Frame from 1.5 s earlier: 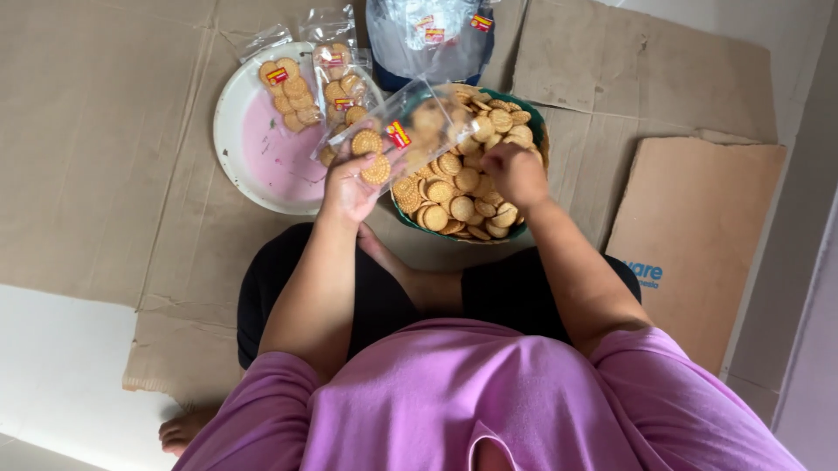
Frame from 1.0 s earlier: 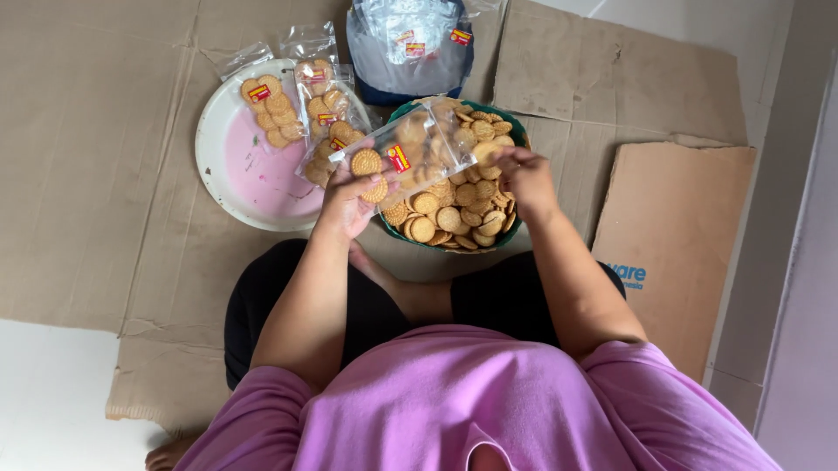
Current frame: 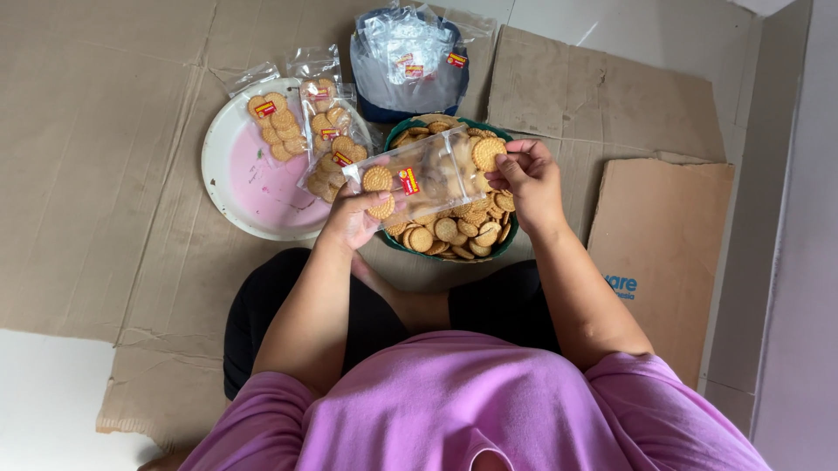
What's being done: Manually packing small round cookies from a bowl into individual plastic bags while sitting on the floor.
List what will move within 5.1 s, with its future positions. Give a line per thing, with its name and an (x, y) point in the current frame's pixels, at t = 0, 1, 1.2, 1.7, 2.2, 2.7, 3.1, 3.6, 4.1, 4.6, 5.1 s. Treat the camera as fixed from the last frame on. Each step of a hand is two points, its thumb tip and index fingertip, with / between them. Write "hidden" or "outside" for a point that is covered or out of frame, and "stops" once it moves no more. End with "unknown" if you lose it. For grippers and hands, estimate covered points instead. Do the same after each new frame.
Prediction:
clear plastic cookie bag with red label: (412, 179) (409, 177) (410, 176) (417, 187) (420, 190) (426, 192) (426, 192) (431, 198) (431, 199) (425, 203) (423, 202)
small round cookie: (488, 154) (483, 172) (472, 174) (496, 159) (473, 189) (464, 188) (454, 195) (442, 211) (420, 210) (412, 216) (411, 216)
left hand: (385, 197)/(380, 160) (388, 195)/(379, 154) (390, 194)/(378, 154) (396, 201)/(388, 158) (395, 203)/(388, 161) (405, 210)/(398, 170) (403, 208)/(400, 172) (402, 214)/(404, 190) stops
right hand: (502, 156)/(510, 146) (497, 163)/(490, 161) (485, 169)/(478, 166) (516, 158)/(511, 157) (481, 172)/(482, 174) (463, 193)/(466, 166) (457, 197)/(453, 171) (458, 209)/(451, 191) (448, 213)/(440, 200) (447, 219)/(434, 205) (443, 221)/(428, 201)

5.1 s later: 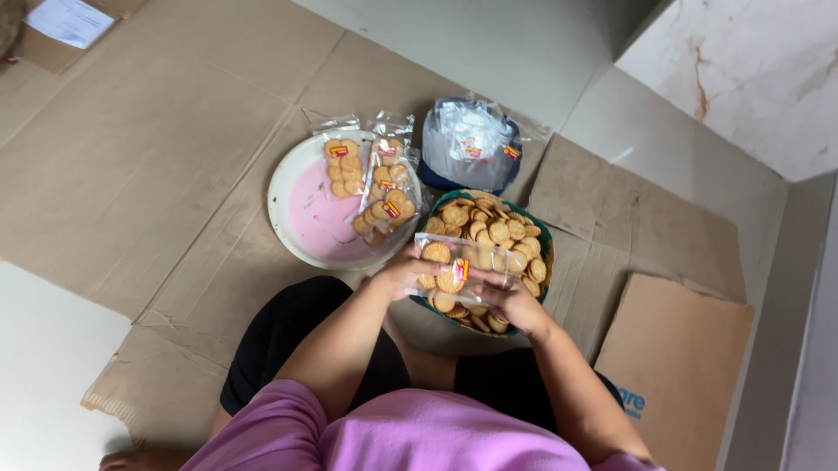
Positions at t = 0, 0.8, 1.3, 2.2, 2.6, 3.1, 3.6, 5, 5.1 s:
clear plastic cookie bag with red label: (465, 270) (460, 299) (478, 257) (445, 231) (445, 228) (450, 234) (456, 245) stops
small round cookie: (450, 279) (456, 309) (464, 268) (433, 240) (433, 238) (438, 245) (443, 253) stops
small round cookie: hidden hidden hidden hidden hidden (460, 286) (529, 243) (527, 253) (539, 250)
left hand: (446, 273)/(450, 249) (445, 300)/(437, 296) (454, 264)/(454, 250) (420, 230)/(420, 221) (422, 228)/(422, 217) (427, 230)/(423, 227) (433, 237)/(432, 233) (432, 239)/(437, 226) (430, 238)/(435, 224)
right hand: (478, 291)/(469, 269) (486, 295)/(476, 294) (497, 266)/(488, 264) (519, 279)/(522, 271) (462, 296)/(457, 270) (460, 300)/(465, 283) (538, 250)/(548, 246) (535, 257)/(538, 248) (551, 255)/(550, 248)

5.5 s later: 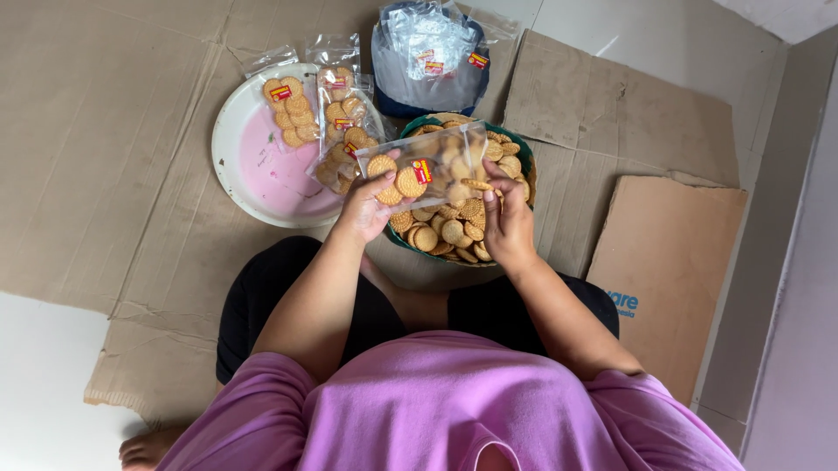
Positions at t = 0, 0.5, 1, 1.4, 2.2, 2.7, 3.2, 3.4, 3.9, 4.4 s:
clear plastic cookie bag with red label: (422, 167) (423, 173) (432, 181) (432, 185) (448, 203) stops
small round cookie: (410, 182) (412, 185) (419, 191) (416, 193) (431, 210) (429, 210) (436, 210) hidden hidden hidden
small round cookie: (478, 184) (507, 169) (490, 175) (477, 192) (460, 212) (448, 203) (453, 206) (444, 211) (442, 206) (443, 201)
left hand: (395, 172)/(396, 152) (398, 175)/(399, 153) (409, 181)/(404, 159) (409, 182)/(405, 164) (427, 202)/(427, 188) (426, 207)/(420, 188) (432, 213)/(428, 196) (428, 210)/(422, 195) stops
right hand: (488, 189)/(489, 188) (520, 176)/(517, 171) (500, 170)/(512, 170) (482, 200)/(490, 178) (469, 221)/(463, 199) (451, 220)/(463, 194) (450, 213)/(460, 212) (449, 229)/(456, 214) (457, 217)/(461, 218) (452, 218)/(464, 204)

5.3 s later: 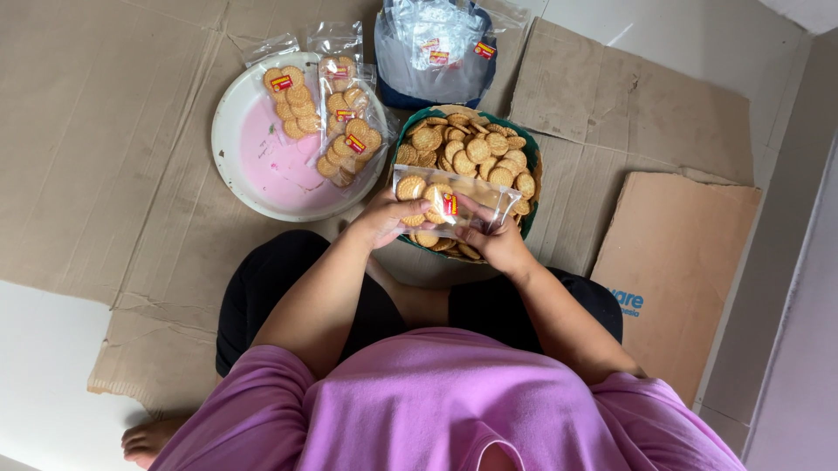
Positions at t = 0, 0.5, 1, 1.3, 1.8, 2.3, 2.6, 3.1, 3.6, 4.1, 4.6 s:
clear plastic cookie bag with red label: (453, 203) (452, 203) (451, 203) (451, 201) (450, 203) (434, 183) (429, 166) (424, 161) (408, 156) stops
small round cookie: (439, 196) (435, 194) (436, 195) (434, 190) (431, 191) (414, 173) (408, 163) (399, 161) (386, 156) stops
left hand: (431, 205)/(429, 191) (433, 213)/(428, 192) (433, 212)/(429, 191) (431, 207)/(428, 189) (430, 207)/(425, 188) (413, 191)/(409, 173) (404, 181)/(408, 172) (399, 175)/(394, 167) (386, 173)/(379, 164) stops
right hand: (457, 234)/(460, 199) (455, 227)/(454, 203) (452, 235)/(451, 214) (457, 230)/(454, 204) (461, 235)/(453, 208) (507, 206)/(507, 195) outside outside (501, 188)/(500, 183) (455, 244)/(462, 224) (506, 200)/(511, 194)

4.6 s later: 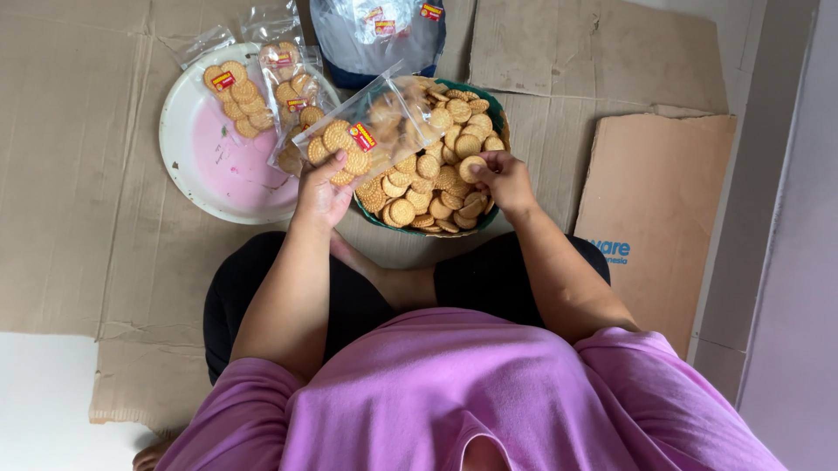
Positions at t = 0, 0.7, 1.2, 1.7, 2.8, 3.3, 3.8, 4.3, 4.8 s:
clear plastic cookie bag with red label: (365, 133) (385, 146) (387, 154) (388, 151) (399, 164) (399, 164) (380, 142) stops
small round cookie: (339, 135) (357, 145) (362, 149) (361, 147) (376, 156) (375, 155) (353, 140) stops
small round cookie: (473, 169) (487, 131) (466, 136) (446, 146) (407, 174) (403, 175) (388, 155) stops
left hand: (343, 154)/(334, 146) (363, 162)/(354, 153) (366, 168)/(358, 153) (364, 168)/(357, 153) (381, 174)/(370, 154) (378, 172)/(370, 155) (357, 157)/(350, 149) stops
right hand: (473, 166)/(478, 159) (504, 129)/(499, 124) (469, 139)/(485, 125) (454, 153)/(462, 130) (427, 180)/(422, 159) (431, 189)/(416, 167) (472, 122)/(466, 117) (442, 200)/(445, 180) (473, 154)/(472, 150)

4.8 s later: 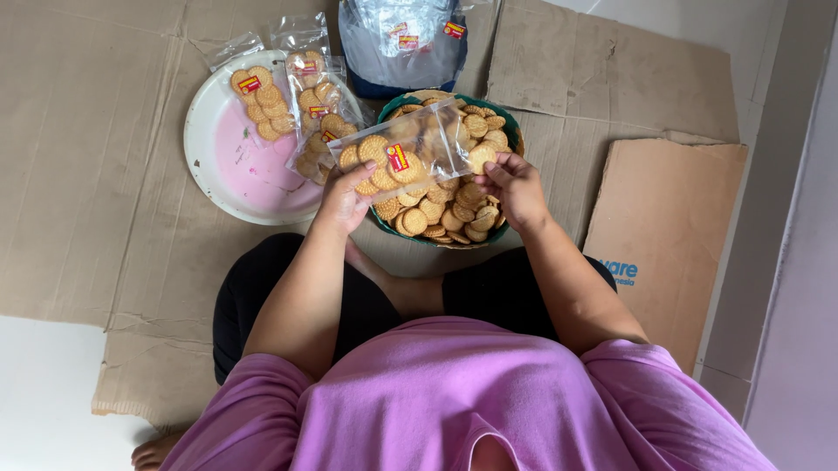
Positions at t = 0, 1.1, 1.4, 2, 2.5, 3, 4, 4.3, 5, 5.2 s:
clear plastic cookie bag with red label: (399, 153) (409, 167) (406, 162) (410, 164) (415, 167) (423, 176) (431, 168) (434, 166) (428, 192) (418, 182)
small round cookie: (373, 149) (386, 158) (383, 155) (386, 156) (391, 161) (400, 166) (407, 163) (410, 161) hidden hidden
small round cookie: (405, 166) (416, 177) (413, 173) (417, 174) (421, 179) (428, 187) (435, 182) (440, 179) hidden hidden
small round cookie: (482, 160) (467, 171) (465, 162) (456, 162) (450, 170) (447, 169) (441, 159) (436, 155) (415, 188) (402, 180)
left hand: (376, 163)/(368, 155) (386, 174)/(379, 160) (384, 172)/(377, 157) (386, 172)/(378, 159) (392, 174)/(385, 161) (405, 181)/(399, 167) (413, 179)/(404, 166) (400, 167)/(405, 164) (418, 209)/(419, 192) (412, 203)/(410, 185)
right hand: (488, 164)/(487, 160) (462, 176)/(474, 159) (468, 177)/(470, 170) (466, 181)/(470, 166) (467, 171)/(473, 171) (460, 174)/(456, 180) (453, 175)/(462, 168) (460, 169)/(459, 156) (467, 148)/(469, 116) (479, 201)/(489, 195)

